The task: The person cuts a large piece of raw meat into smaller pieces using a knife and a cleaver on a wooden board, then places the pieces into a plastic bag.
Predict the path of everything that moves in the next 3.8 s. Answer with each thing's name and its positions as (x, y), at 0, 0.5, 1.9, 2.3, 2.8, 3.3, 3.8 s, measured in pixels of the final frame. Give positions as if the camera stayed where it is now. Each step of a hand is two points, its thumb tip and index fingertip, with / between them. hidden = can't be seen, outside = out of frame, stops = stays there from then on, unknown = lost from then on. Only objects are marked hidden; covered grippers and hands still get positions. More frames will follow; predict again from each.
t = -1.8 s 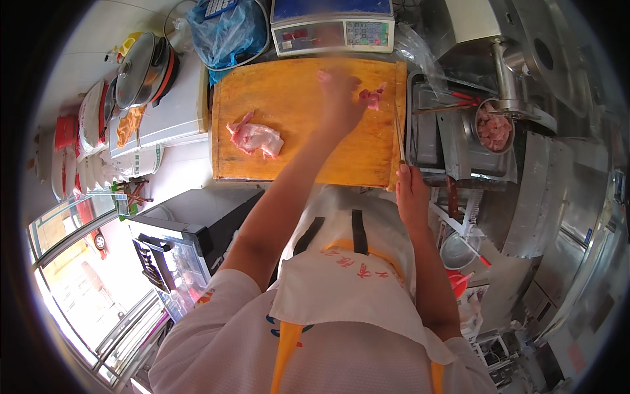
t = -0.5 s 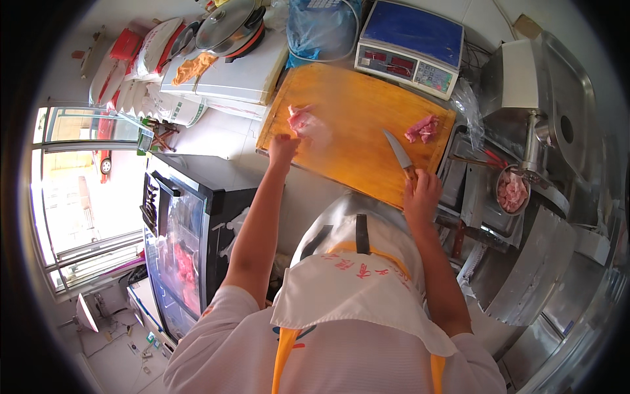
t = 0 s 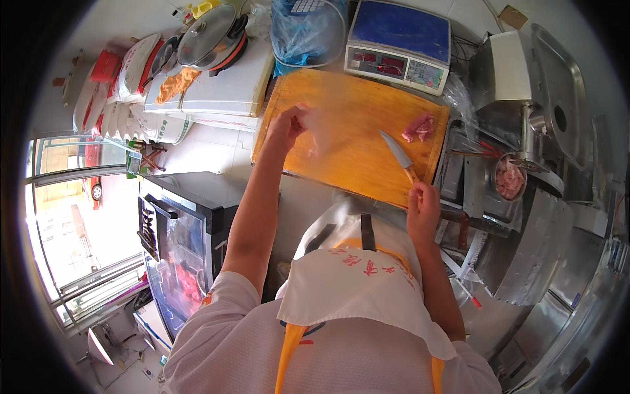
round metal bowl of meat: (509, 178) (509, 178) (506, 191) (455, 199) (431, 198) (427, 185) (427, 177)
tapered slab of raw meat: (313, 130) (341, 137) (345, 145) stops
oblong piece of fatty raw meat: (509, 178) (509, 178) (506, 190) (459, 194) (431, 194) (444, 185) (449, 171)
left hand: (298, 110)/(303, 107) (332, 162)/(337, 150) (334, 200)/(336, 191) (455, 190)/(453, 182) (438, 175)/(429, 167) (447, 166)/(441, 166) (453, 150)/(452, 152)
right hand: (413, 193)/(415, 187) (409, 187)/(410, 182) (507, 209)/(504, 207) (460, 216)/(455, 213) (444, 209)/(439, 210) (445, 198)/(442, 196) (445, 195)/(441, 192)

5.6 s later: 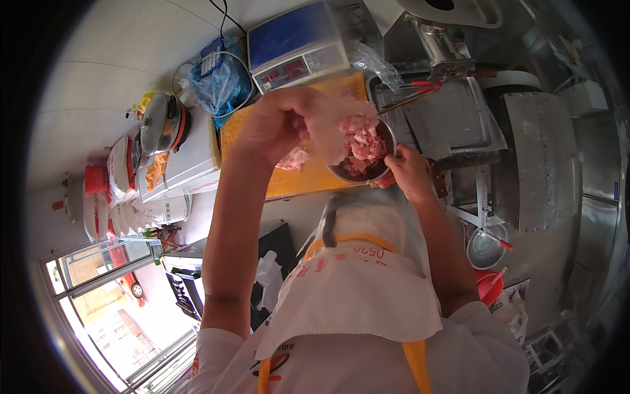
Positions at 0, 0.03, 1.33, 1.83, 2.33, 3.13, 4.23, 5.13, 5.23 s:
small pointed knife with wooden handle: (332, 141) (332, 141) (332, 141) (326, 132) (325, 119) stops
steel cleaver: (425, 133) (425, 133) (425, 133) (425, 133) (425, 133) (434, 135) (266, 151) (265, 166) (264, 165)
round metal bowl of meat: (362, 150) (363, 149) (460, 111) stops
oblong piece of fatty raw meat: (337, 124) (338, 124) (251, 167) (251, 157) (249, 175) (248, 175) (250, 179) stops
left hand: (303, 105)/(319, 99) (300, 104)/(316, 97) (237, 187)/(236, 183) (258, 162)/(247, 148) (257, 146)/(264, 142) (252, 159)/(261, 151) (263, 165)/(263, 159) (260, 175)/(255, 168) (260, 175)/(255, 169)
right hand: (389, 158)/(385, 159) (390, 158)/(386, 159) (380, 150)/(384, 142) (356, 148)/(354, 135) (369, 152)/(366, 138) (432, 172)/(444, 163) (280, 180)/(283, 171) (277, 194)/(282, 186) (277, 194)/(282, 186)

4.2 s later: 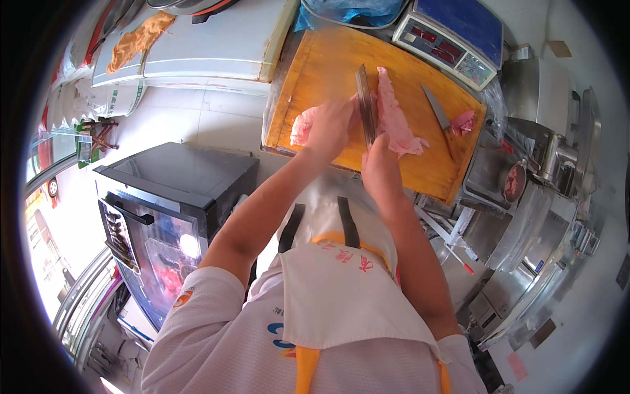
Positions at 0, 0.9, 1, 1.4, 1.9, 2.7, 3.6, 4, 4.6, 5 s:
steel cleaver: (366, 106) (361, 126) (358, 124) (356, 77) (364, 114) (356, 115) (383, 91) (344, 119) (355, 71) (357, 105)
oblong piece of fatty raw meat: (315, 124) (319, 128) (318, 129) (317, 129) (320, 127) (319, 122) (322, 124) (318, 127) (326, 115) (327, 116)
left hand: (348, 118)/(353, 111) (343, 131)/(344, 121) (344, 131)/(344, 122) (350, 126)/(349, 120) (350, 129)/(351, 116) (342, 123)/(341, 108) (319, 117)/(323, 107) (327, 121)/(326, 112) (325, 119)/(323, 109) (326, 118)/(322, 108)
right hand: (368, 152)/(377, 144) (363, 171)/(372, 163) (359, 169)/(369, 162) (360, 111)/(370, 108) (363, 156)/(374, 144) (358, 164)/(369, 155) (380, 136)/(390, 132) (344, 166)/(360, 151) (358, 105)/(369, 91) (364, 147)/(376, 134)

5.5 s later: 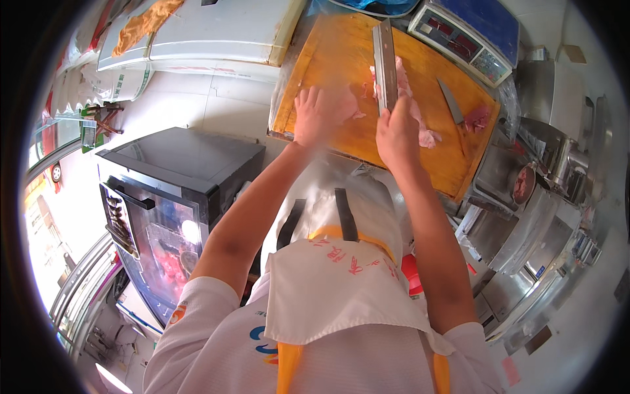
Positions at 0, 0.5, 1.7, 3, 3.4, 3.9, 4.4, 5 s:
steel cleaver: (385, 67) (356, 109) (350, 74) (344, 75) (338, 79) (401, 64) (339, 105) (329, 62)
oblong piece of fatty raw meat: (337, 104) (332, 111) (337, 99) (329, 104) (328, 104) (339, 107) (327, 114) (319, 112)
left hand: (354, 112)/(345, 93) (347, 110)/(345, 94) (348, 109)/(346, 94) (338, 104)/(335, 95) (341, 108)/(337, 98) (339, 104)/(338, 92) (326, 111)/(327, 102) (334, 115)/(335, 104)
right hand: (381, 111)/(391, 96) (364, 158)/(375, 142) (356, 124)/(366, 117) (358, 123)/(365, 114) (346, 125)/(355, 120) (393, 111)/(400, 106) (351, 156)/(360, 145) (337, 106)/(348, 104)

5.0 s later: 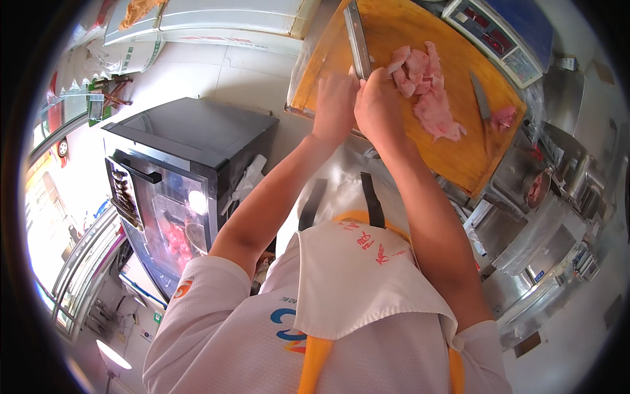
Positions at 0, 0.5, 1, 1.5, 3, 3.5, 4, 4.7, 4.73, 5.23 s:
steel cleaver: (357, 39) (423, 64) (361, 58) (378, 50) (372, 82) (373, 43) (376, 67) (448, 67) (457, 76) (511, 143)
oblong piece of fatty raw meat: (343, 91) (355, 95) (350, 93) (360, 82) (361, 95) (355, 95) (358, 94) (379, 102) (382, 100) (391, 74)
left hand: (358, 95)/(360, 83) (353, 93)/(354, 83) (353, 98)/(355, 88) (365, 88)/(369, 84) (361, 98)/(363, 96) (360, 102)/(361, 99) (358, 98)/(353, 99) (367, 106)/(377, 97) (370, 104)/(380, 94) (428, 100)/(417, 98)
right hand: (363, 87)/(374, 85) (415, 109)/(425, 104) (361, 111)/(376, 98) (381, 95)/(395, 83) (377, 131)/(388, 122) (375, 81)/(388, 76) (386, 119)/(398, 110) (434, 110)/(440, 113) (441, 117)/(446, 119) (486, 171)/(485, 173)

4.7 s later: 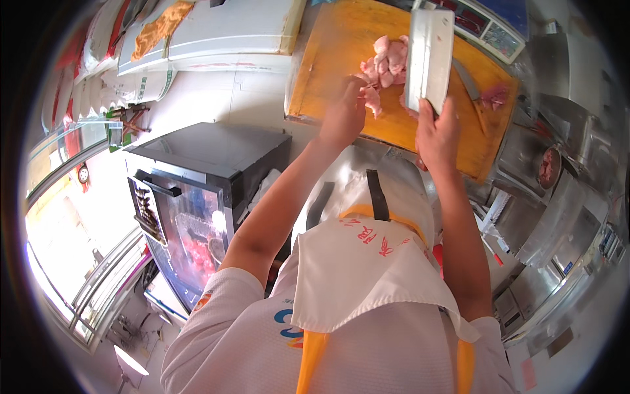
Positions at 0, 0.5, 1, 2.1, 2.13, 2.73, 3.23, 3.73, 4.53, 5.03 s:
steel cleaver: (429, 59) (500, 115) (501, 118) (451, 124) (452, 116) (479, 102) (435, 121) (434, 65) (420, 66) (487, 114)
tapered slab of raw meat: (423, 96) (423, 95) (448, 91) (423, 112) (421, 112) (430, 119) (431, 120) (433, 124) (422, 136) (433, 123)
oblong piece of fatty raw meat: (371, 98) (376, 73) stops
left hand: (357, 102)/(365, 91) (415, 92)/(405, 92) (449, 81)/(448, 79) (433, 114)/(440, 109) (433, 116)/(440, 110) (438, 107)/(436, 99) (442, 117)/(430, 113) (431, 120)/(427, 119) (419, 130)/(428, 122) (431, 107)/(438, 97)
right hand: (422, 101)/(429, 103) (479, 147)/(480, 151) (487, 158)/(488, 161) (440, 163)/(447, 161) (441, 157)/(447, 156) (465, 144)/(475, 134) (439, 170)/(448, 159) (438, 99)/(447, 97) (432, 104)/(439, 91) (478, 152)/(483, 155)

